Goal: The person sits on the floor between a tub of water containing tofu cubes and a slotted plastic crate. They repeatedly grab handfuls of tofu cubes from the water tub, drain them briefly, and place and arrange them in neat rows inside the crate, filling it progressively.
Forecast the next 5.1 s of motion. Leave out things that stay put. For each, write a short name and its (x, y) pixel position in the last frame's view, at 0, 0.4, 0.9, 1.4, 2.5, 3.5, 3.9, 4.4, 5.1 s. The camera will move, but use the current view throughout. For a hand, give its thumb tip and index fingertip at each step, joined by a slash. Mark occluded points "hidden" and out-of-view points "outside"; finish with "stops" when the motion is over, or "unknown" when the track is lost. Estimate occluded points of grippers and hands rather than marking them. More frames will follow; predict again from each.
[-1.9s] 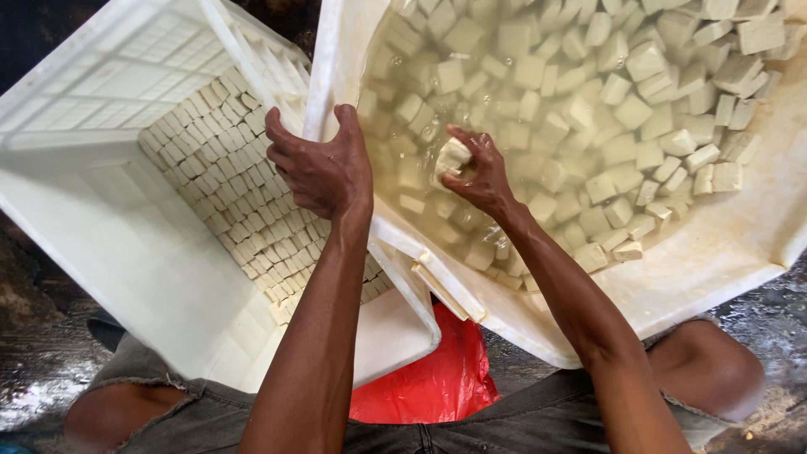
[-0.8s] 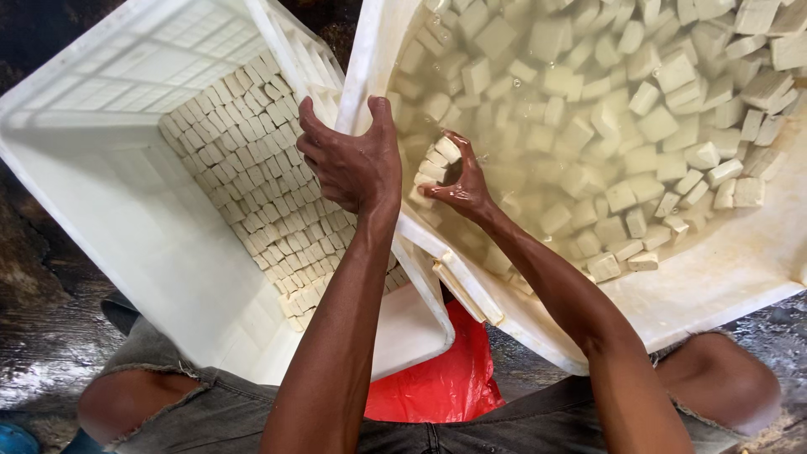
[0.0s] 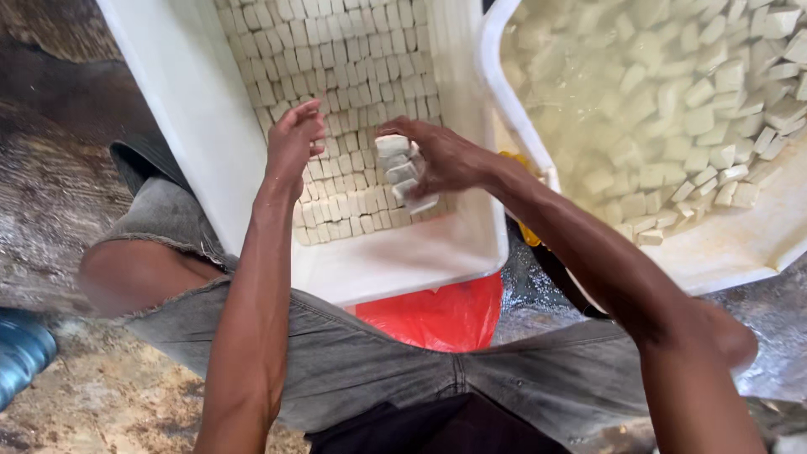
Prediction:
large white plastic tub: (675, 107) (675, 107) (675, 107) (675, 107) (675, 107) (664, 119) stops
handful of white tofu cubes: (401, 170) (415, 163) (421, 164) (428, 176) hidden hidden hidden hidden hidden
handful of white tofu cubes: hidden hidden hidden hidden hidden hidden (690, 115) (686, 116) (674, 128)
left hand: (326, 117)/(326, 97) (421, 172)/(409, 137) (418, 176)/(420, 147) (431, 173)/(430, 142) (429, 164)/(424, 146) outside outside outside outside
right hand: (412, 197)/(380, 134) (425, 178)/(411, 165) (441, 174)/(427, 156) (432, 185)/(442, 167) (441, 227)/(432, 204) (664, 117)/(692, 95) (668, 139)/(695, 106) (666, 123)/(715, 108) (652, 123)/(705, 116)

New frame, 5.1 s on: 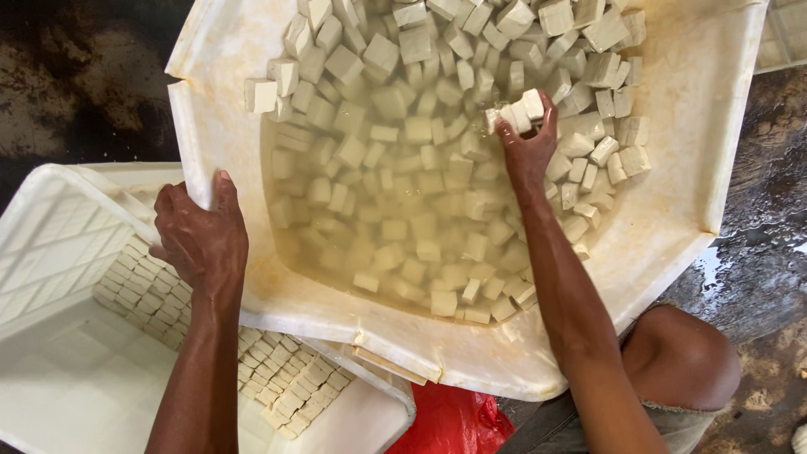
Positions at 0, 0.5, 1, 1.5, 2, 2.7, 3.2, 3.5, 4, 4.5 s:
large white plastic tub: (456, 149) (456, 148) (454, 166) (454, 166) (454, 166) (454, 166) (471, 161) stops
handful of white tofu cubes: (516, 113) (493, 124) (283, 334) (317, 314) (341, 322) hidden hidden hidden hidden hidden
right hand: (494, 123)/(532, 86) (471, 137)/(507, 99) (300, 369)/(267, 291) (347, 312)/(325, 316) (362, 317)/(340, 305) (492, 243)/(483, 235) (480, 204)/(477, 187) (489, 193)/(493, 189) (482, 206)/(501, 182) (493, 215)/(496, 182)

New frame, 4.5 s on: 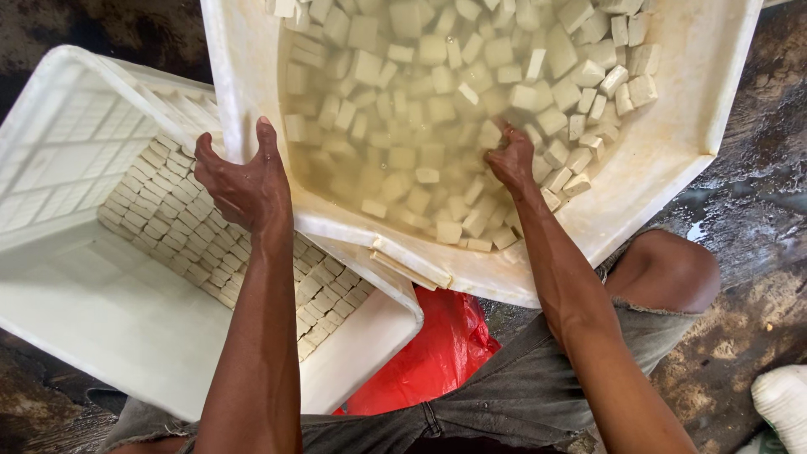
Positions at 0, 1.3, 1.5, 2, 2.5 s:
large white plastic tub: (469, 78) (454, 97) (450, 103) (443, 102) (392, 95)
handful of white tofu cubes: (492, 135) (426, 170) (428, 165) (443, 182) (440, 190)
left hand: (267, 125)/(202, 138) (270, 117)/(202, 129) (275, 111)/(206, 123) (278, 106)/(210, 122) (284, 158)/(233, 166)
right hand: (487, 149)/(491, 116) (435, 193)/(417, 155) (438, 187)/(419, 147) (463, 208)/(434, 172) (440, 238)/(443, 150)

